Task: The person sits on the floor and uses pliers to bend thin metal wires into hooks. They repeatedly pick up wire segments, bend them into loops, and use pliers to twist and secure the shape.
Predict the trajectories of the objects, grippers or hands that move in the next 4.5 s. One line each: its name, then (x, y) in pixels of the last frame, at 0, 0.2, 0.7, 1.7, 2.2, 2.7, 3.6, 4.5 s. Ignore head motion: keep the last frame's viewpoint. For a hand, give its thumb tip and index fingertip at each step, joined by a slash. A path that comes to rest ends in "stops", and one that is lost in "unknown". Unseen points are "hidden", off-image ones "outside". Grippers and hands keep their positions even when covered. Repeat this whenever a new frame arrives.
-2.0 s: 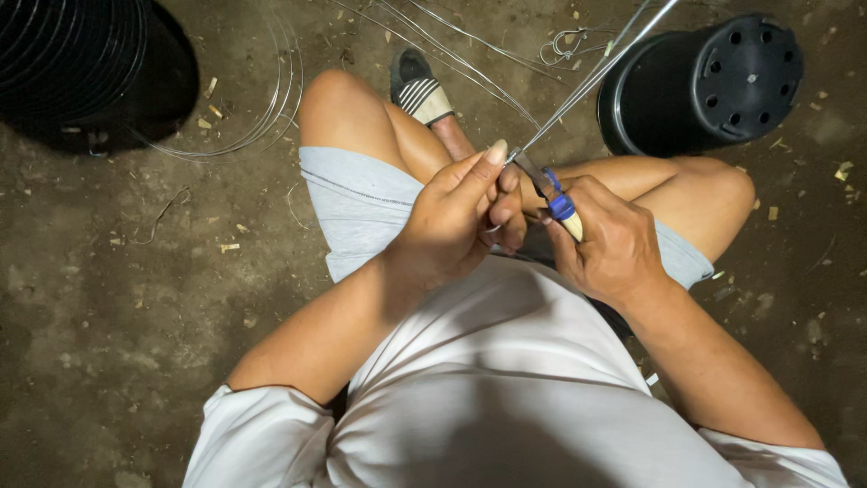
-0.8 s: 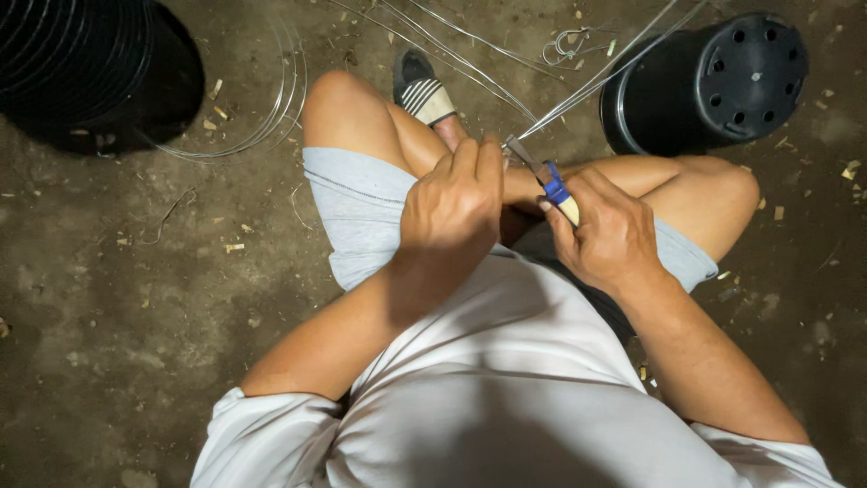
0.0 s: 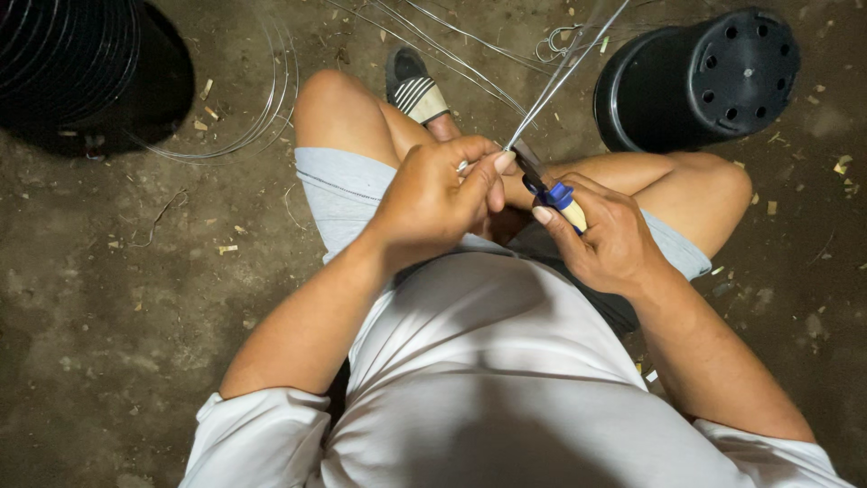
blue and cream handled pliers: (553, 194) (557, 202) (558, 206) (558, 209) (563, 199) (613, 122) (756, 60) (739, 92)
wire hook with long strands: (528, 122) (533, 130) (538, 136) (540, 136) (545, 132) (552, 120) (545, 139) (504, 156)
left hand: (504, 161)/(510, 180) (505, 169)/(518, 193) (508, 177)/(525, 200) (497, 169)/(520, 204) (496, 169)/(532, 192) (505, 176)/(521, 184) (485, 171)/(487, 161) (369, 190)/(368, 180)
right hand: (539, 213)/(541, 189) (540, 219)/(542, 204) (543, 224)/(542, 205) (545, 224)/(545, 212) (545, 218)/(554, 211) (605, 142)/(622, 148) (680, 114)/(724, 86) (616, 157)/(595, 128)

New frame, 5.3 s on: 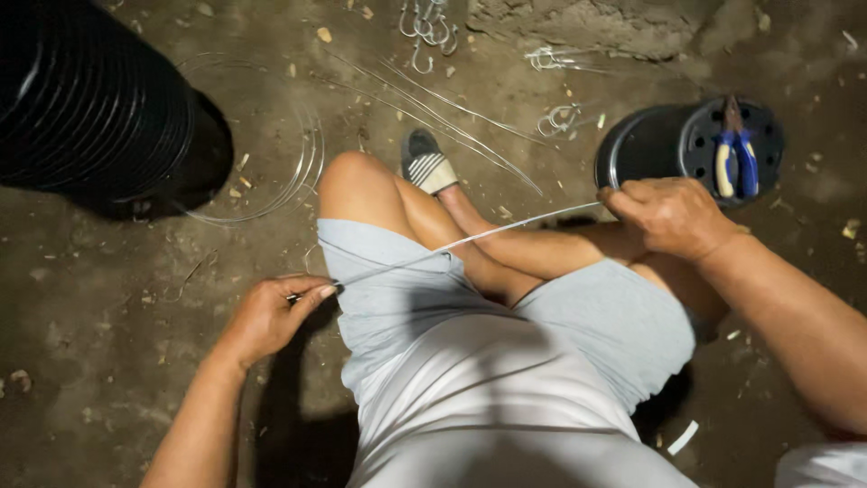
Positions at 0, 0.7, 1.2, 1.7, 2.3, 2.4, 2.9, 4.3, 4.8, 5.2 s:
wire hook with long strands: (454, 245) (345, 77) hidden hidden hidden hidden hidden hidden hidden hidden
wire hook with long strands: hidden hidden hidden hidden hidden hidden (541, 153) (790, 86) (596, 150) (473, 156)
left hand: (324, 293)/(325, 287) (360, 122)/(360, 112) outside/(406, 11) (387, 163)/(363, 125) (383, 154)/(368, 138) (384, 153)/(369, 140) (385, 155)/(372, 142) (699, 151)/(715, 90) (564, 164)/(573, 183) (450, 179)/(462, 189)
right hand: (625, 211)/(602, 189) (568, 222)/(569, 184) (567, 226)/(566, 193) (576, 197)/(578, 192) (562, 163)/(564, 165) (565, 154)/(566, 154) (557, 140)/(553, 133) (859, 70)/(859, 81) unknown

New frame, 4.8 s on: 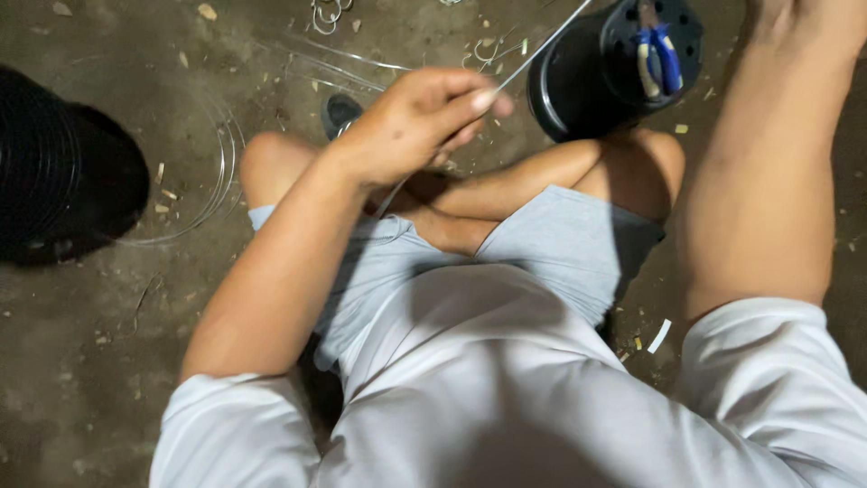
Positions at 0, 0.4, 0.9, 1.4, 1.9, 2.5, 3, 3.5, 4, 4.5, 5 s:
wire hook with long strands: (515, 75) (396, 114) (358, 162) (340, 136) (394, 159) (432, 159) (434, 157) (424, 142) (365, 92) (346, 77) outside
thin straight wire segment: hidden hidden (389, 41) (380, 57) (361, 98) (394, 150) (398, 152) (385, 142) hidden hidden hidden
left hand: (485, 99)/(502, 117) (378, 145)/(394, 152) (346, 146)/(361, 143) (337, 130)/(351, 126) (376, 127)/(389, 121) (416, 119)/(430, 112) (419, 124)/(434, 109) (410, 113)/(424, 101) outside outside outside

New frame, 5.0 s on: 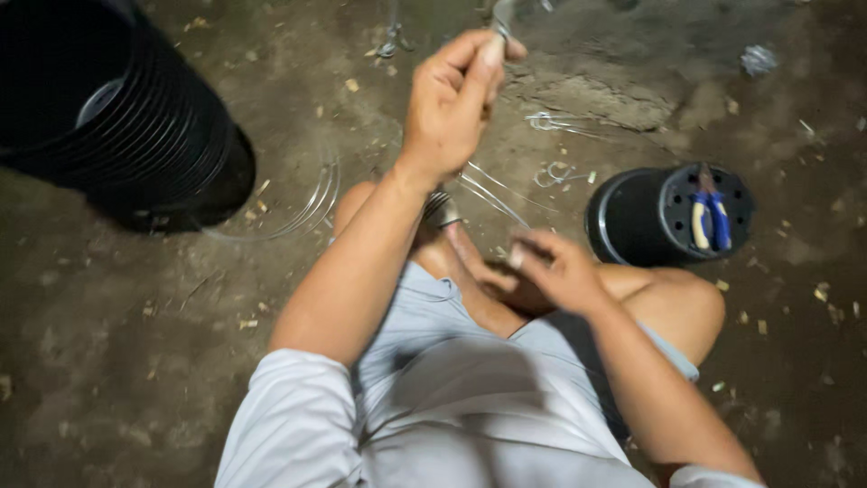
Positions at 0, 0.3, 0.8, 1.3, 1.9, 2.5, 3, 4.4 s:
wire hook with long strands: (496, 47) (661, 138) (747, 212) (739, 237) (715, 235) (689, 199) (663, 232) (651, 220)
left hand: (496, 50)/(519, 57) (646, 153)/(658, 158) (716, 235)/(733, 219) (724, 268)/(730, 244) (690, 254)/(701, 236) (664, 224)/(684, 198) (628, 247)/(654, 223) (636, 234)/(644, 224)
right hand: (518, 252)/(513, 235) (748, 121)/(699, 92) outside (743, 250)/(763, 239) (727, 251)/(743, 240) (697, 206)/(703, 205) (710, 191)/(708, 158) (747, 202)/(719, 210)

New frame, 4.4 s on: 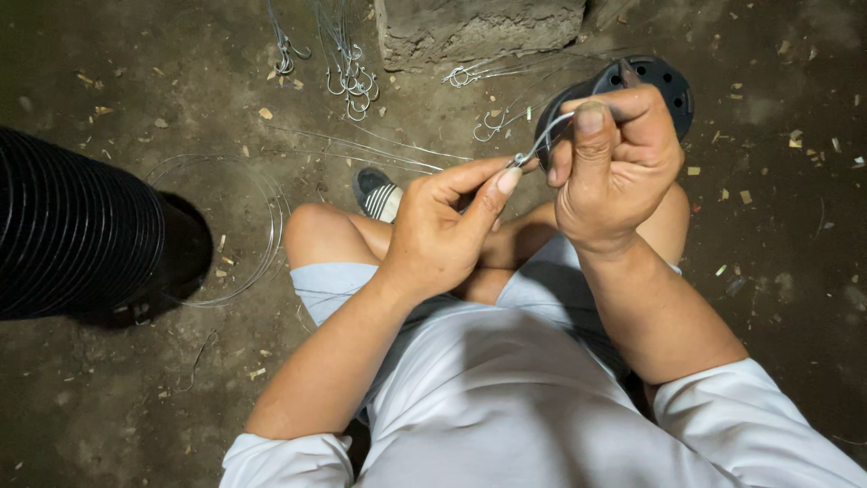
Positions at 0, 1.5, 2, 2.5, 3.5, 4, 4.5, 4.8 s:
wire hook with long strands: (520, 160) (505, 186) (492, 179) (473, 164) (387, 160) (390, 162) (398, 166) (408, 169)
left hand: (511, 180)/(522, 165) (491, 205)/(499, 174) (484, 199)/(483, 180) (463, 188)/(459, 169) (385, 170)/(372, 151) (387, 173)/(376, 150) (397, 178)/(384, 158) (410, 182)/(397, 163)
right hand: (593, 110)/(580, 125) (546, 155)/(539, 164) (525, 140)/(531, 125) (485, 164)/(491, 142) (471, 225)/(458, 211) (472, 227)/(461, 217) (480, 205)/(469, 192) (471, 176)/(468, 160)

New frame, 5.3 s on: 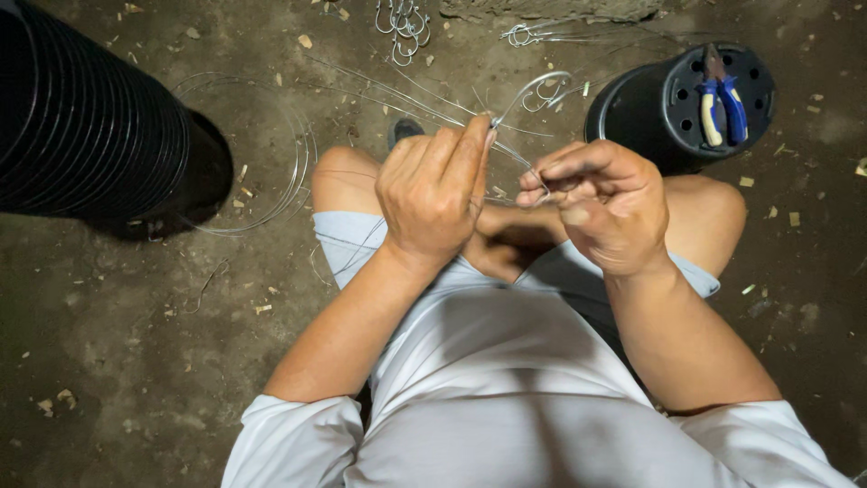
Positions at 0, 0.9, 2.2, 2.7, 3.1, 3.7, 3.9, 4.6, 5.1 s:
wire hook with long strands: (494, 123) (517, 155) (550, 186) (548, 195) (550, 203) (518, 177) (509, 163) (490, 144) (495, 163)
left hand: (492, 140)/(486, 115) (506, 170)/(506, 143) (537, 205)/(543, 180) (532, 211)/(545, 195) (526, 213)/(542, 195) (503, 192)/(511, 187) (494, 178)/(508, 178) (480, 155)/(479, 139) (481, 179)/(486, 158)
right hand: (571, 200)/(555, 174) (530, 173)/(562, 107) (568, 181)/(580, 172) (589, 175)/(579, 187) (598, 182)/(584, 203) (649, 123)/(583, 117) (525, 170)/(520, 117) (504, 193)/(495, 172) (528, 178)/(527, 167)

